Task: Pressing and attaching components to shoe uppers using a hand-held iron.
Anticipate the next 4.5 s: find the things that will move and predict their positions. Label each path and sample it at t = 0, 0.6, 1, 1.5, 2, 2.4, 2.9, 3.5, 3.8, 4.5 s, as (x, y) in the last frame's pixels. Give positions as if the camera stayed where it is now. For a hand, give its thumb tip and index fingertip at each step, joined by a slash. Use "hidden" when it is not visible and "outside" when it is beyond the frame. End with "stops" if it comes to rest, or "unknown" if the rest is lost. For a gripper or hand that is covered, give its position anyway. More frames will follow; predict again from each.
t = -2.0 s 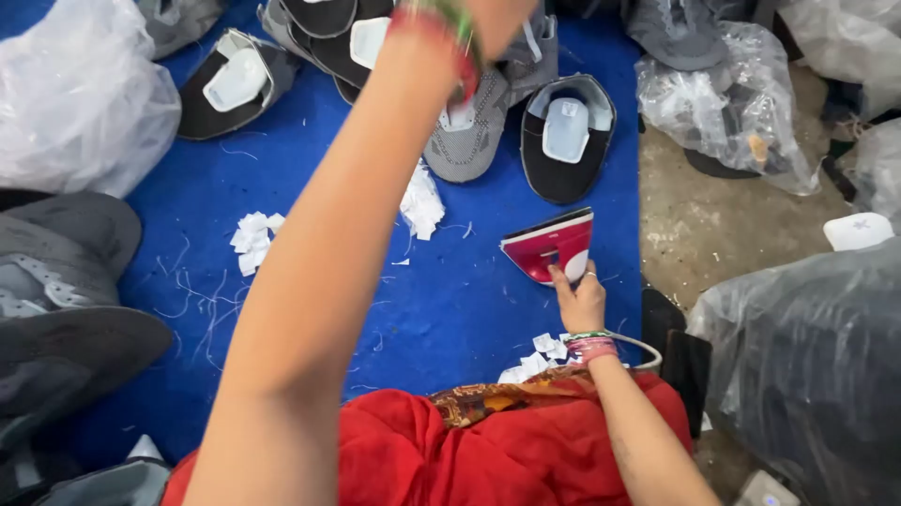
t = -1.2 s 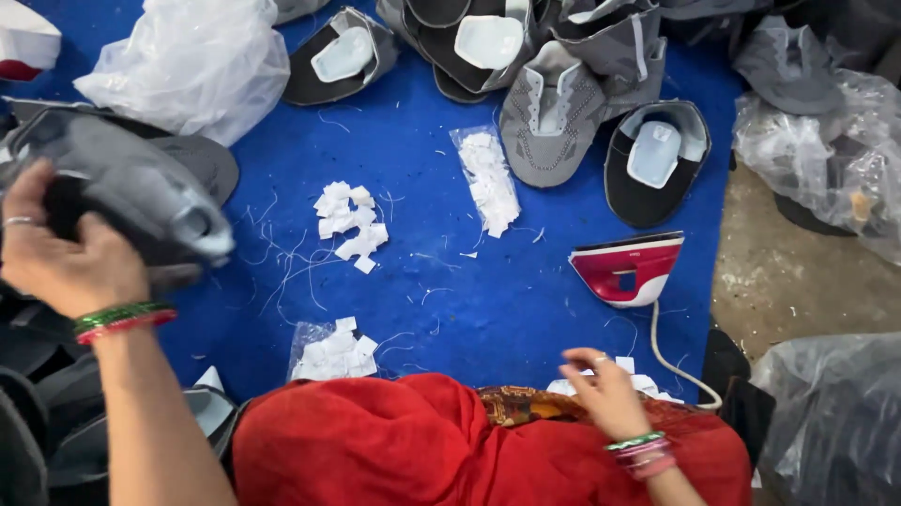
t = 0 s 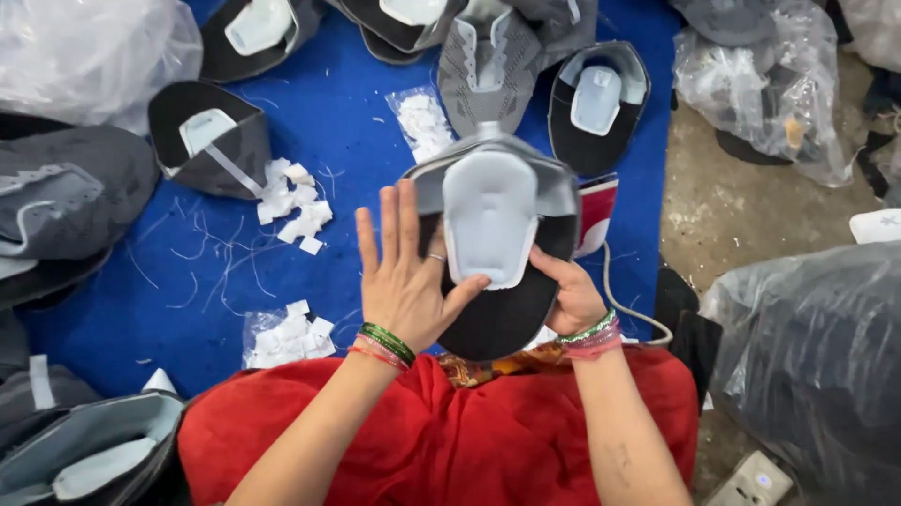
red and white electric iron: (595, 215) (595, 215) (595, 215) (595, 215) (595, 215) (595, 215) (595, 215) (595, 215) (595, 215) (555, 191)
grey shoe upper with black lining: (493, 242) (462, 308) (454, 324) (449, 330) (462, 330) (463, 326) (463, 331) (463, 332) (460, 329) (463, 335)
small white label: hidden hidden hidden (403, 247) (487, 255) (477, 251) (476, 254) stops
left hand: (486, 274)/(446, 215) (377, 235)/(375, 231) (316, 252)/(318, 249) (396, 237)/(407, 233) (476, 247)/(489, 244) (456, 258)/(470, 243) (452, 299)/(467, 260) (455, 295)/(469, 264) stops
right hand: (537, 248)/(510, 233) (465, 338)/(442, 304) (444, 329)/(431, 311) (462, 329)/(477, 278) (462, 330)/(484, 263) (464, 331)/(476, 260) (466, 330)/(477, 259) (468, 333)/(478, 262) (479, 314)/(488, 269) (561, 226)/(578, 212)

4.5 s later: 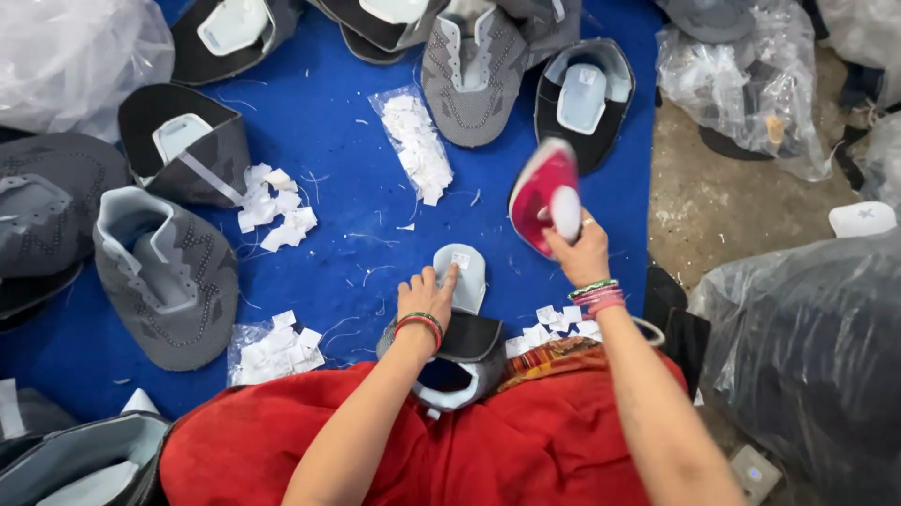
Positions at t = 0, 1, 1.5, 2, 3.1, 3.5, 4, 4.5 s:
red and white electric iron: (546, 200) (486, 272) (494, 270) (502, 254) (551, 169) (576, 214) stops
grey shoe upper with black lining: (450, 340) (441, 346) (441, 345) (443, 342) (444, 344) (444, 340) (444, 344) (440, 360)
left hand: (438, 293)/(454, 262) (487, 347)/(467, 303) (486, 347)/(465, 303) (490, 351)/(468, 306) (496, 365)/(464, 301) (496, 364)/(464, 301) (497, 366)/(464, 301) (454, 289)/(446, 295)
right hand: (546, 225)/(562, 211) (459, 273)/(484, 251) (472, 272)/(497, 249) (475, 271)/(496, 244) (550, 183)/(572, 185) (570, 239)/(589, 232) (461, 273)/(460, 259) (472, 303)/(468, 298)

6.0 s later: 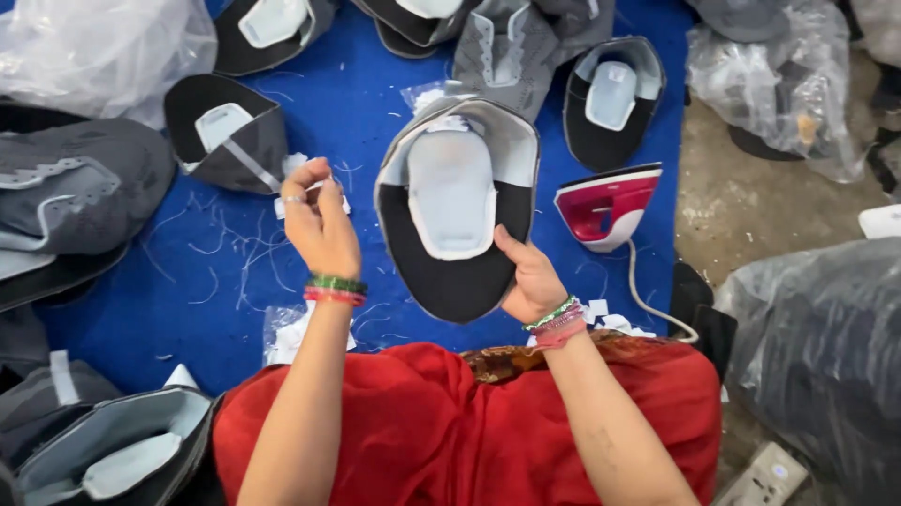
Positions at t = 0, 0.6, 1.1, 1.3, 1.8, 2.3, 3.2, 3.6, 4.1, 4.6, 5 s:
red and white electric iron: (608, 208) (608, 208) (608, 208) (608, 208) (608, 208) (608, 208) (608, 208) (608, 208) (608, 208) (533, 234) (531, 235)
grey shoe upper with black lining: (456, 208) (479, 317) (476, 296) (477, 300) (459, 299) (464, 306) (471, 313) (469, 313) (470, 314) (470, 316) (463, 317)
small white label: hidden hidden hidden hidden (452, 212) (484, 235) (485, 234) (483, 234) (483, 239) (481, 240) hidden
left hand: (357, 183)/(350, 169) (487, 259)/(472, 273) (462, 201)/(450, 187) (449, 193)/(449, 194) (448, 209)/(446, 206) (476, 234)/(473, 230) (464, 283)/(477, 240) (464, 280)/(474, 239) (462, 271)/(473, 238) (463, 272)/(476, 240) (517, 331)/(488, 281)
right hand: (498, 227)/(470, 213) (509, 290)/(506, 270) (459, 325)/(447, 295) (459, 324)/(446, 298) (467, 300)/(470, 275) (465, 312)/(497, 246) (480, 305)/(486, 239) (478, 303)/(487, 237) (560, 261)/(598, 256) (509, 237)/(537, 217) (487, 239)/(510, 224)

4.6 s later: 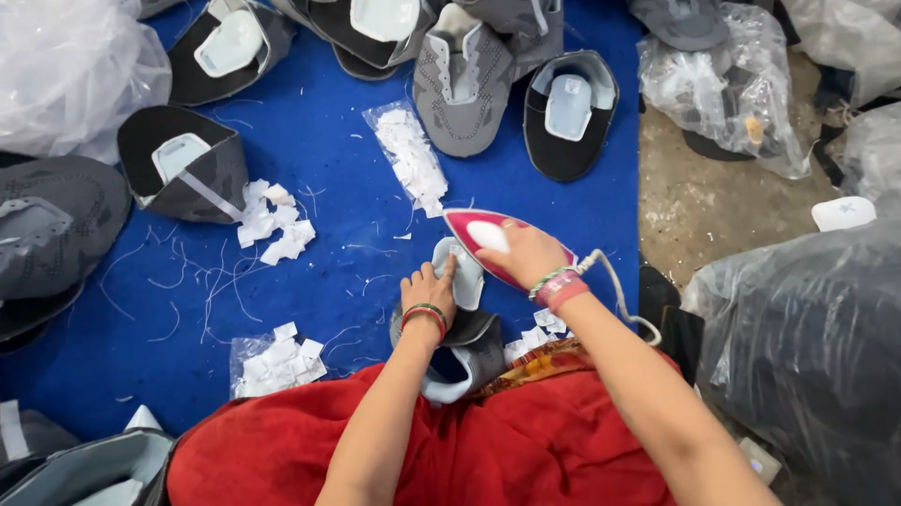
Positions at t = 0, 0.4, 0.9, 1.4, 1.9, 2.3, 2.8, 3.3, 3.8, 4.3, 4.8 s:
red and white electric iron: (504, 247) (503, 249) (483, 257) (499, 274) (487, 260) (499, 175) (553, 226) stops
grey shoe upper with black lining: (450, 330) (443, 333) (444, 328) (448, 332) (447, 331) (447, 329) (446, 326) (446, 325) (438, 352) hidden hidden
grey shoe upper with black lining: (184, 164) (184, 164) (184, 164) (184, 164) (184, 164) (184, 164) (184, 164) (184, 164) (184, 164) (205, 176) (357, 212)
left hand: (441, 288)/(451, 255) (498, 343)/(466, 294) (498, 348)/(466, 289) (497, 351)/(468, 291) (497, 350)/(470, 291) (495, 349)/(468, 291) (490, 348)/(464, 293) (494, 347)/(467, 288) (441, 289)/(438, 283) (230, 208)/(188, 164) (347, 187)/(354, 171)
right hand: (483, 250)/(509, 229) (462, 253)/(483, 236) (460, 258)/(481, 241) (478, 276)/(494, 250) (467, 263)/(489, 242) (494, 184)/(525, 177) (551, 248)/(567, 248) (454, 259)/(454, 246) (461, 323)/(464, 314) (549, 88)/(532, 103) (387, 315)/(416, 241)

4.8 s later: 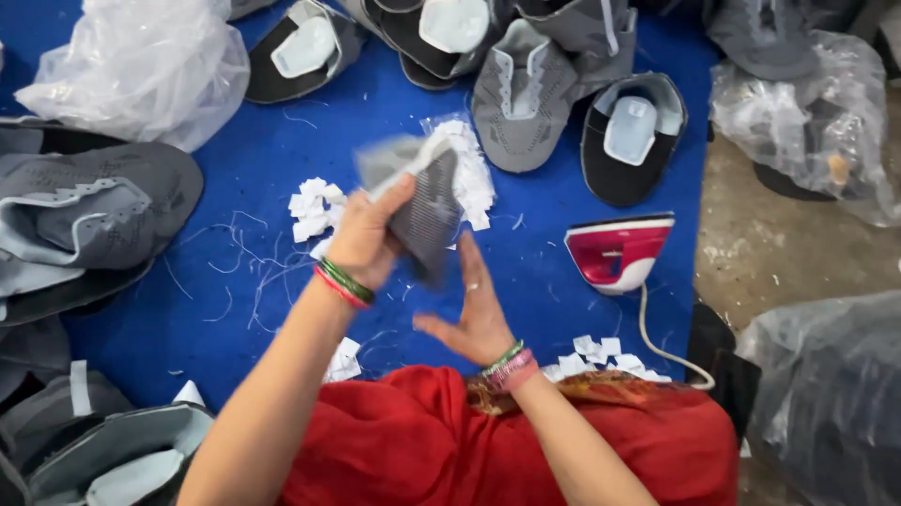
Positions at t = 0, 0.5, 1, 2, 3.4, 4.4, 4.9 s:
red and white electric iron: (619, 253) (619, 253) (619, 253) (619, 253) (619, 253) (518, 248) (527, 238)
grey shoe upper with black lining: (414, 204) (505, 281) (458, 312) (467, 321) (462, 324) (460, 330) (457, 332)
left hand: (405, 177)/(414, 161) (507, 274)/(485, 246) (463, 267)/(447, 245) (497, 320)/(489, 289) (483, 285)/(474, 253) (482, 291)/(475, 256) (514, 363)/(486, 300)
right hand: (428, 309)/(466, 238) (554, 235)/(521, 231) (454, 362)/(453, 339) (581, 316)/(584, 308) (487, 248)/(492, 244) (505, 237)/(538, 223) (479, 246)/(502, 226)

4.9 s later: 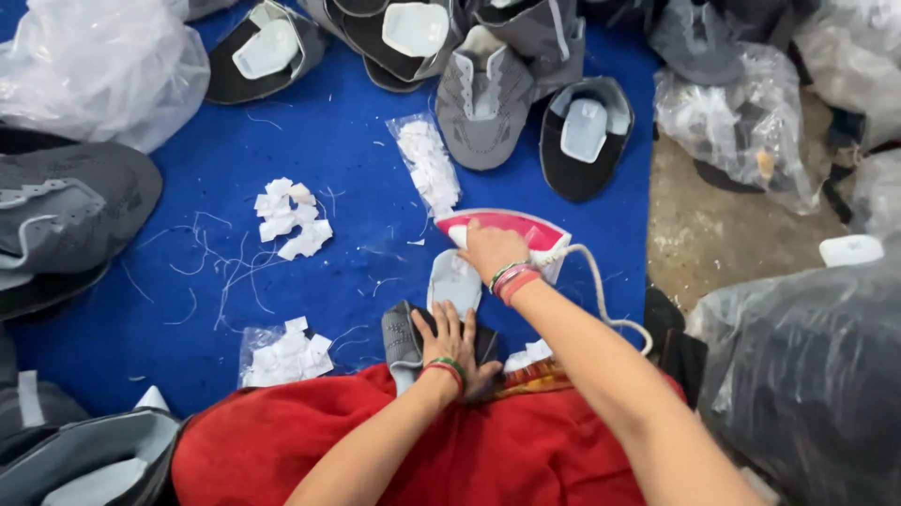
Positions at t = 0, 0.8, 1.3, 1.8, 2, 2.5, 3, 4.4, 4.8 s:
red and white electric iron: (507, 236) (483, 256) (493, 266) (499, 259) (510, 261) (549, 172) (574, 220) (600, 247) (584, 229)
grey shoe upper with black lining: (59, 208) (59, 208) (59, 208) (59, 208) (59, 208) (59, 208) (59, 208) (20, 255) (234, 241)
left hand: (498, 362)/(466, 303) (502, 369)/(469, 303) (504, 371)/(472, 304) (504, 369)/(473, 302) (503, 369)/(472, 302) (501, 370)/(471, 303) (489, 318)/(458, 269) (85, 317)/(21, 308) (256, 242)/(215, 239)
right hand: (457, 250)/(477, 230) (456, 255)/(480, 237) (463, 265)/(484, 241) (469, 267)/(489, 246) (474, 275)/(492, 253) (537, 185)/(565, 189) (570, 235)/(584, 235) (600, 261)/(617, 255) (471, 316)/(508, 262)

